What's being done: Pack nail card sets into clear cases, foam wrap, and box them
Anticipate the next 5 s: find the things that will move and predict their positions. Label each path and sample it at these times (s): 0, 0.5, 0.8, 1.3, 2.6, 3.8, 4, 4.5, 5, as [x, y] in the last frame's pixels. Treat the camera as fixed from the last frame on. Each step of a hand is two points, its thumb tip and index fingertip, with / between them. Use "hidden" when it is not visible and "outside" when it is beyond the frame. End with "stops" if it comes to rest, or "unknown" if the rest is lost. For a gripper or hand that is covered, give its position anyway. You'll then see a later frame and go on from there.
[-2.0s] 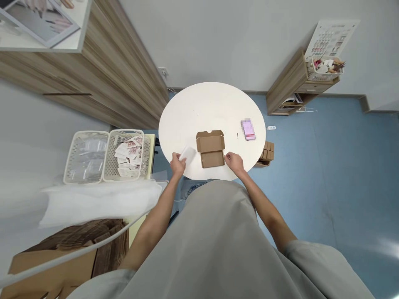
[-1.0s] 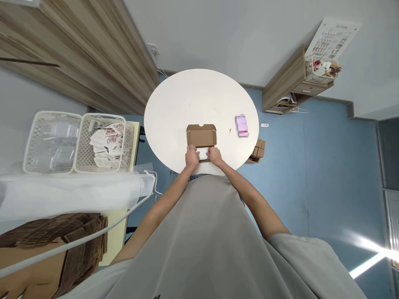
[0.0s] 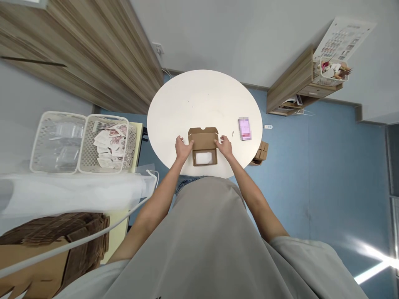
small brown cardboard box: [204, 149] [207, 146] [207, 148] [208, 151] [208, 152] [209, 157] [208, 157] [209, 160] [211, 173]
left hand: [192, 142]/[182, 135] [195, 138]/[191, 130] [194, 148]/[197, 141] [197, 164]/[197, 154] [198, 165]/[200, 157] [198, 161]/[196, 156] [198, 162]/[196, 156] [200, 165]/[198, 161] [202, 178]/[201, 176]
right hand: [215, 140]/[220, 136] [217, 138]/[219, 131] [220, 148]/[217, 143] [221, 162]/[219, 159] [220, 162]/[218, 158] [220, 156]/[219, 151] [220, 155]/[219, 151] [219, 160]/[220, 157] [218, 180]/[220, 180]

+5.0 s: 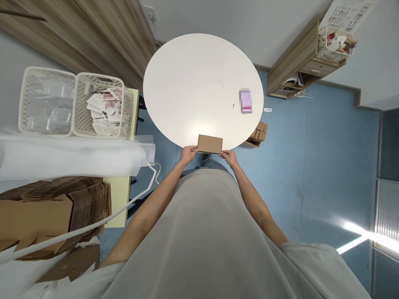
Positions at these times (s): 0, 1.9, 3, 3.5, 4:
small brown cardboard box: [210, 145] [266, 129] [245, 126] [242, 126] [240, 127]
left hand: [201, 149]/[200, 147] [262, 136]/[259, 135] [245, 133]/[242, 134] [242, 132]/[237, 132] [238, 132]/[234, 133]
right hand: [217, 150]/[219, 152] [258, 138]/[259, 139] [241, 137]/[240, 136] [239, 134]/[238, 134] [234, 136]/[231, 133]

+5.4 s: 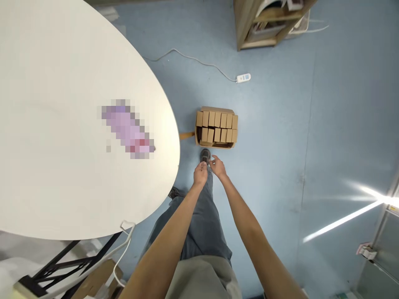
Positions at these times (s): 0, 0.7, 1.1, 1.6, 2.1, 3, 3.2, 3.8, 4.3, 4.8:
left hand: [206, 162]/[207, 162] [140, 271]/[148, 244] outside outside outside outside outside unknown
right hand: [210, 160]/[211, 155] [184, 226]/[189, 207] outside outside outside outside outside unknown

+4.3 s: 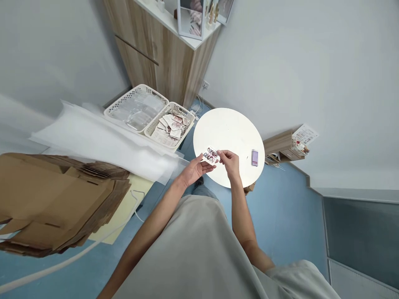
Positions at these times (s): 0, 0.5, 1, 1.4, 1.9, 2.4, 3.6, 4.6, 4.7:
white card of dark press-on nails: [211, 155] [225, 153] [226, 153] [223, 155] [221, 151] [216, 151] [210, 152] stops
left hand: [204, 153]/[212, 157] [224, 158]/[218, 149] [221, 152]/[222, 150] [222, 155]/[223, 154] [219, 156]/[212, 147] [212, 151]/[208, 148] [209, 148]/[212, 143] [205, 151]/[205, 142] [204, 153]/[205, 143]
right hand: [218, 150]/[218, 155] [232, 153]/[229, 156] [235, 148]/[232, 152] [230, 150]/[227, 152] [228, 148]/[225, 152] [225, 146]/[221, 151] [215, 157]/[214, 154] [214, 157]/[213, 160] [215, 157]/[213, 160]

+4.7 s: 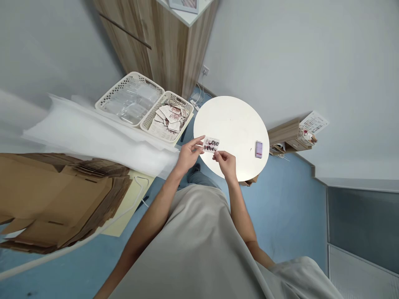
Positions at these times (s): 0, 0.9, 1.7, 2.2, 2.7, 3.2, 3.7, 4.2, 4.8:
clear hinged plastic case: hidden hidden [148, 89] [143, 91] [139, 91] [168, 127] [203, 135] [239, 140] [251, 141]
left hand: [204, 148]/[204, 137] [201, 142]/[201, 138] [165, 135]/[163, 133] [140, 125]/[139, 123] [133, 122]/[132, 122] [171, 133]/[174, 127] [203, 142]/[205, 135] [232, 145]/[229, 141] [239, 148]/[237, 141]
right hand: [215, 151]/[213, 155] [209, 148]/[209, 152] [187, 131]/[186, 132] [148, 102]/[152, 99] [140, 98]/[149, 97] [172, 138]/[181, 137] [203, 146]/[209, 146] [240, 146]/[235, 150] [248, 138]/[240, 146]

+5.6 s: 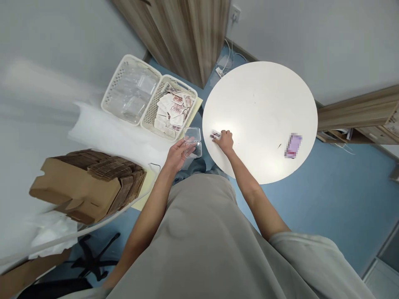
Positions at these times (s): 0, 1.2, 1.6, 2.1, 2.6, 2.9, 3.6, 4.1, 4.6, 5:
white card of dark press-on nails: [215, 136] [253, 150] [236, 159] [233, 161] [236, 164] [236, 165] [238, 165] [237, 165] [239, 160] [239, 160]
clear hinged plastic case: [193, 144] [241, 156] [241, 157] [241, 158] [243, 160] [243, 161] [247, 161] stops
left hand: [191, 145]/[190, 138] [232, 150]/[234, 147] [231, 153]/[233, 149] [230, 154]/[232, 150] [233, 155]/[235, 151] [234, 156]/[236, 151] [238, 163]/[239, 151] [236, 161]/[237, 151] [234, 152]/[237, 148] [236, 155]/[237, 147]
right hand: [214, 140]/[219, 133] [255, 152]/[259, 153] [238, 160]/[243, 158] [236, 161]/[235, 158] [254, 146]/[247, 150] [251, 144]/[245, 148] [258, 146]/[252, 147] [257, 148]/[251, 147] [242, 169]/[246, 164] [244, 166]/[240, 169]

